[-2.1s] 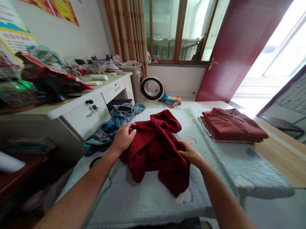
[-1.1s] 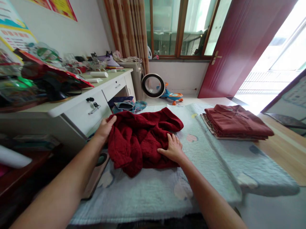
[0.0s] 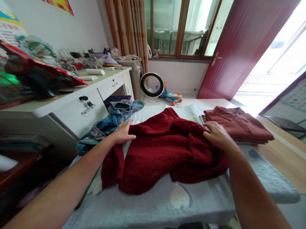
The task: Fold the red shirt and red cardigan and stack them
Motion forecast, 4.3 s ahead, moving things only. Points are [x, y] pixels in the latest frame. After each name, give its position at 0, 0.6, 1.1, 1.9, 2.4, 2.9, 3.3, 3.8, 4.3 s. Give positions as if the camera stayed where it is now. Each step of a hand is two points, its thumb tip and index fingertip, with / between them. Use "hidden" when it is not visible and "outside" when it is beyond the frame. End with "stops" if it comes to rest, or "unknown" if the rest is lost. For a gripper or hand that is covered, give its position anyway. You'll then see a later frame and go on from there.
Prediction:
dark red textured shirt: [162, 148] [162, 150] [160, 138] [160, 139] [159, 138] [162, 138] [165, 132] [163, 134] [163, 146]
left hand: [134, 136]/[134, 122] [156, 123]/[155, 120] [146, 105]/[143, 100] [125, 139]/[128, 128] [121, 121]/[120, 112] [145, 188]/[157, 161] [143, 151]/[147, 144] [141, 143]/[143, 144] [142, 180]/[158, 169]
right hand: [203, 132]/[201, 128] [187, 130]/[187, 129] [190, 110]/[193, 104] [184, 160]/[179, 145] [189, 153]/[189, 150] [215, 159]/[211, 164] [203, 161]/[198, 157] [203, 159]/[196, 159] [194, 192]/[184, 176]

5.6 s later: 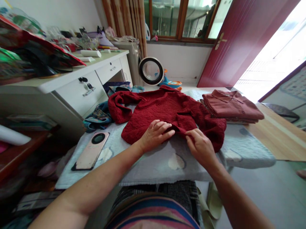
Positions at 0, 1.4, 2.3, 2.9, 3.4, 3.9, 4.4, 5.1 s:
dark red textured shirt: [162, 115] [163, 120] [165, 127] [164, 125] [164, 129] [164, 127] stops
left hand: [165, 135]/[172, 132] [145, 149]/[147, 138] [120, 152]/[123, 141] [122, 141]/[125, 134] [127, 106]/[127, 99] [114, 95]/[113, 97] [144, 95]/[145, 96] [141, 92]/[142, 92]
right hand: [186, 137]/[183, 137] [183, 158]/[177, 158] [215, 152]/[210, 156] [224, 141]/[215, 132] unknown

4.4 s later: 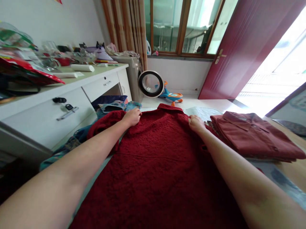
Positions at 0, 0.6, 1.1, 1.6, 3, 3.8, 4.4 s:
left hand: [139, 116]/[141, 116] [136, 111]/[137, 111] [142, 113]/[144, 108] [145, 109]/[146, 109] [159, 130]/[158, 123] [129, 122]/[130, 120] [118, 111]/[119, 111]
right hand: [189, 118]/[189, 120] [193, 117]/[192, 114] [183, 115]/[184, 114] [185, 108]/[184, 110] [189, 119]/[190, 113] [192, 129]/[190, 127] [151, 135]/[153, 127]

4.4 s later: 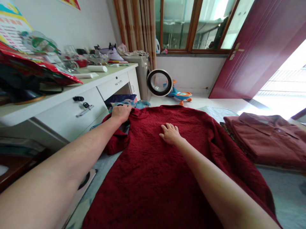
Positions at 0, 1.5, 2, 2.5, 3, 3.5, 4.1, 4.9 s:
dark red textured shirt: [167, 156] [173, 166] [173, 167] [170, 163] [171, 170] [172, 170] [172, 174] [171, 173]
left hand: [129, 110]/[130, 110] [106, 126]/[111, 125] [125, 150]/[130, 143] [124, 165]/[127, 156] [123, 176]/[126, 162] outside outside [157, 222]/[167, 201]
right hand: [159, 134]/[161, 126] [249, 175]/[247, 162] [298, 183]/[281, 169] [246, 200]/[237, 180] [241, 203]/[236, 179] outside [193, 223]/[185, 226] outside

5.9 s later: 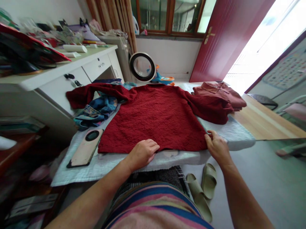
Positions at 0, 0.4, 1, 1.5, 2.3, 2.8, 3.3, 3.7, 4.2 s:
dark red textured shirt: [154, 117] [155, 117] [158, 119] [156, 120] [155, 124] [154, 121] stops
left hand: [156, 153]/[161, 150] [157, 150]/[161, 147] [160, 154]/[162, 152] [159, 156]/[162, 154] [132, 114]/[127, 111] [133, 98]/[130, 100] [125, 90]/[123, 88] [131, 90]/[129, 87] [136, 98]/[133, 96]
right hand: [205, 135]/[205, 132] [206, 134]/[207, 130] [177, 130]/[174, 127] [154, 115]/[155, 112] stops

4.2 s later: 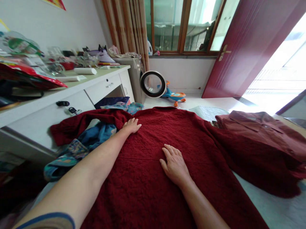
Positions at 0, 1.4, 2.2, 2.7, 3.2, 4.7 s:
dark red textured shirt: [162, 159] [161, 159] [164, 155] [164, 156] [166, 156] [166, 154]
left hand: [140, 124]/[137, 120] [165, 134]/[156, 126] [163, 125]/[159, 120] [158, 115]/[154, 114] [154, 115]/[153, 112] [151, 111]/[150, 105]
right hand: [161, 160]/[161, 149] [173, 131]/[172, 126] [169, 120]/[171, 116] [170, 120]/[176, 116] [179, 118]/[181, 114] [181, 113]/[180, 112]

